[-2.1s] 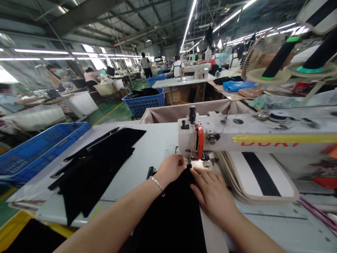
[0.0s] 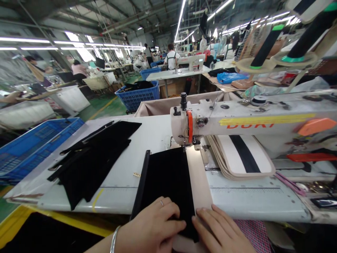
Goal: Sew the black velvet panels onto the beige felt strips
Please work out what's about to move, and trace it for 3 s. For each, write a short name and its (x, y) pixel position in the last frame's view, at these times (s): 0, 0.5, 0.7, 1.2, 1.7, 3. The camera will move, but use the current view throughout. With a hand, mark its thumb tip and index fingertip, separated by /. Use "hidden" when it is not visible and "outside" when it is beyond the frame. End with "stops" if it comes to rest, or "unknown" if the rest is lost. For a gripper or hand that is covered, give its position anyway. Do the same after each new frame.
black velvet panel with zipper: (166, 186) (164, 168) (163, 166) (166, 159) (164, 150) (163, 131)
beige felt piece: (199, 186) (197, 179) (196, 173) (195, 167) (193, 160) (190, 150)
left hand: (175, 229)/(189, 219) (184, 188)/(191, 172) (184, 200)/(192, 187) (184, 196)/(191, 194) (184, 182)/(189, 180) (179, 152)/(184, 153)

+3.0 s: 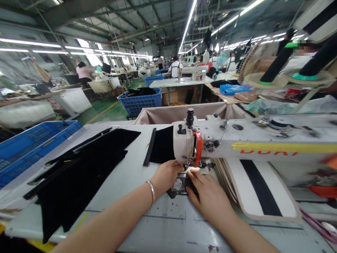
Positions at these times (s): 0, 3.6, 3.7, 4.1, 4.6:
black velvet panel with zipper: (87, 169) (87, 169) (87, 169) (90, 161) (140, 244)
beige felt piece: (261, 187) (191, 226) (190, 223) (188, 212) (194, 223)
left hand: (179, 171)/(184, 172) (188, 188)/(191, 176) (181, 183)/(184, 173) (106, 163)/(108, 160) (158, 202)/(162, 200)

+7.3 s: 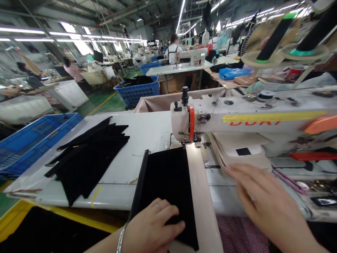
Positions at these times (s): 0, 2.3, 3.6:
black velvet panel with zipper: (166, 188) (164, 163) (162, 131)
beige felt piece: (201, 193) (196, 172) (192, 151)
left hand: (171, 240)/(188, 227) (184, 205)/(190, 196) (181, 157)/(185, 156)
right hand: (239, 187)/(225, 171) (198, 206)/(188, 199) (188, 170)/(187, 158)

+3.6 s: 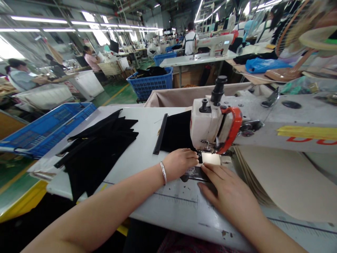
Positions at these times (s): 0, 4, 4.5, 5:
black velvet panel with zipper: hidden (95, 142) (81, 141) (156, 207)
beige felt piece: (292, 183) hidden (199, 195) (204, 216)
left hand: (195, 165)/(200, 164) (118, 133)/(122, 127) (72, 114)/(77, 109) (161, 175)/(166, 169)

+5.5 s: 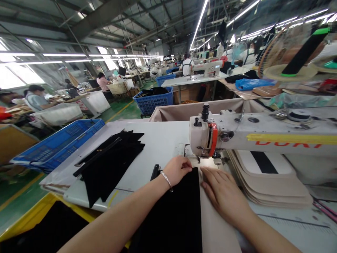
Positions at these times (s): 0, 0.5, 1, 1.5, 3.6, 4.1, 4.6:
black velvet panel with zipper: (174, 214) (183, 214) (183, 215) (182, 201) (179, 176) (179, 172) (181, 173)
beige felt piece: (216, 221) (222, 225) (223, 228) (216, 197) (215, 194) (215, 192) (214, 188)
beige felt piece: (263, 162) (263, 162) (263, 162) (263, 162) (272, 162) (266, 167) (264, 164)
left hand: (191, 168)/(191, 169) (195, 162)/(194, 163) (198, 173)/(202, 170) (200, 233)/(206, 206) (200, 218)/(209, 215) (198, 216)/(209, 214) (199, 222)/(207, 221)
right hand: (205, 185)/(201, 171) (203, 185)/(201, 168) (204, 184)/(201, 169) (210, 215)/(205, 196) (240, 166)/(249, 146) (255, 189)/(262, 161) (222, 232)/(207, 219)

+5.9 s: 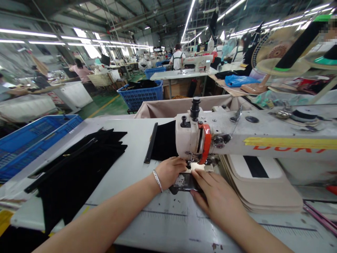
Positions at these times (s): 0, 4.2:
black velvet panel with zipper: (164, 142) (154, 121)
beige felt piece: (197, 167) (173, 122)
beige felt piece: (255, 167) (197, 221)
left hand: (183, 169)/(188, 172) (188, 189)/(193, 174)

